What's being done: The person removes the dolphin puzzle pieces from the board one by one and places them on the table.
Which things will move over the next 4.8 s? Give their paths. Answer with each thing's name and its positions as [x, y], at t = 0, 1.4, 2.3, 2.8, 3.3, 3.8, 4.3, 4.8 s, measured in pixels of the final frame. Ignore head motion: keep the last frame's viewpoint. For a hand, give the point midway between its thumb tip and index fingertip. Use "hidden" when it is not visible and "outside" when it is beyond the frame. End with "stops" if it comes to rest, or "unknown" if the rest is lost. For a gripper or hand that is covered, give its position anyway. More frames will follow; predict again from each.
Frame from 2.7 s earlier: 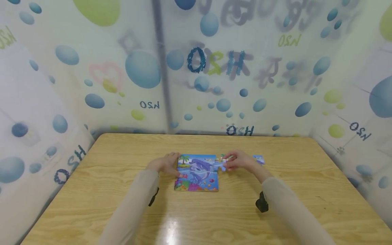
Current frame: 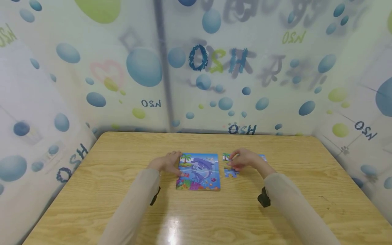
right hand: [226, 163] [195, 169] [195, 169] [194, 168] [195, 167] stops

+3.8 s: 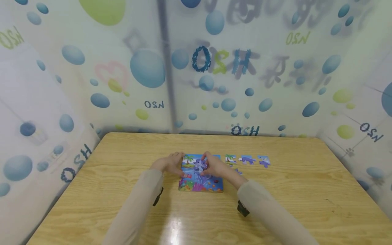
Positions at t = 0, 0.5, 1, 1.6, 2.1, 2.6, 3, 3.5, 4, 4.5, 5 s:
puzzle piece with dolphin body: [200, 166] [201, 166] [201, 167] [209, 166] [219, 167] [229, 167] [236, 166] [246, 167] [254, 173] stops
right hand: [197, 167] [196, 169] [196, 166] [205, 164] [215, 164] [223, 163] [232, 162] [243, 165] [250, 170] [251, 171] [249, 169]

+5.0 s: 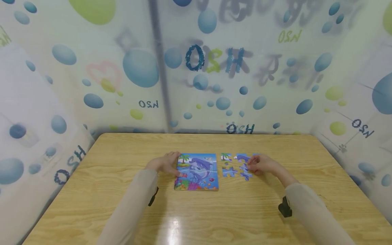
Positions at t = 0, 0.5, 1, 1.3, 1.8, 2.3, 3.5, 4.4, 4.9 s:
right hand: [244, 167] [237, 162] [226, 161] [219, 161] [208, 165] [204, 170] [205, 168] [207, 167] [212, 166]

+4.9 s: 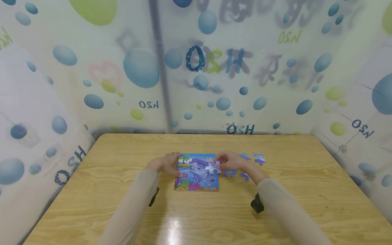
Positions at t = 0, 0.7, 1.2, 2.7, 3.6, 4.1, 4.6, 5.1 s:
blue puzzle piece with dolphin tail: [213, 168] [226, 168] [234, 169] [262, 170] [263, 172] stops
right hand: [213, 166] [225, 166] [235, 165] [262, 167] [265, 169] [262, 164] [249, 160] [234, 159]

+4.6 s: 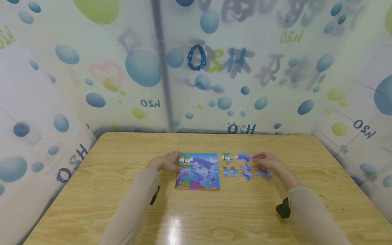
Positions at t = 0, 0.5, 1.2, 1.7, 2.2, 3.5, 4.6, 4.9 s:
corner puzzle piece with green coral: [183, 182] [183, 182] [183, 182] [183, 182] [183, 182] [184, 180] [205, 179] [212, 179]
right hand: [250, 159] [235, 158] [211, 160] [193, 169] [183, 177] [182, 174] [202, 172] [209, 171]

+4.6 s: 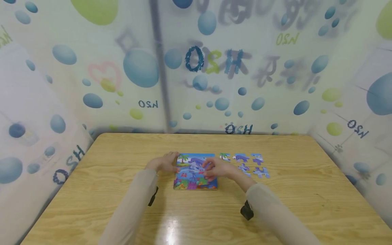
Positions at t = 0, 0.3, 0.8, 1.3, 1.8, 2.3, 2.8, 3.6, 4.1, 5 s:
corner puzzle piece with green coral: [203, 179] [210, 179] [222, 181] [230, 186] stops
right hand: [200, 172] [208, 171] [222, 175] [227, 181] [229, 182] [229, 177] [220, 173] [196, 176] [193, 181] [194, 175]

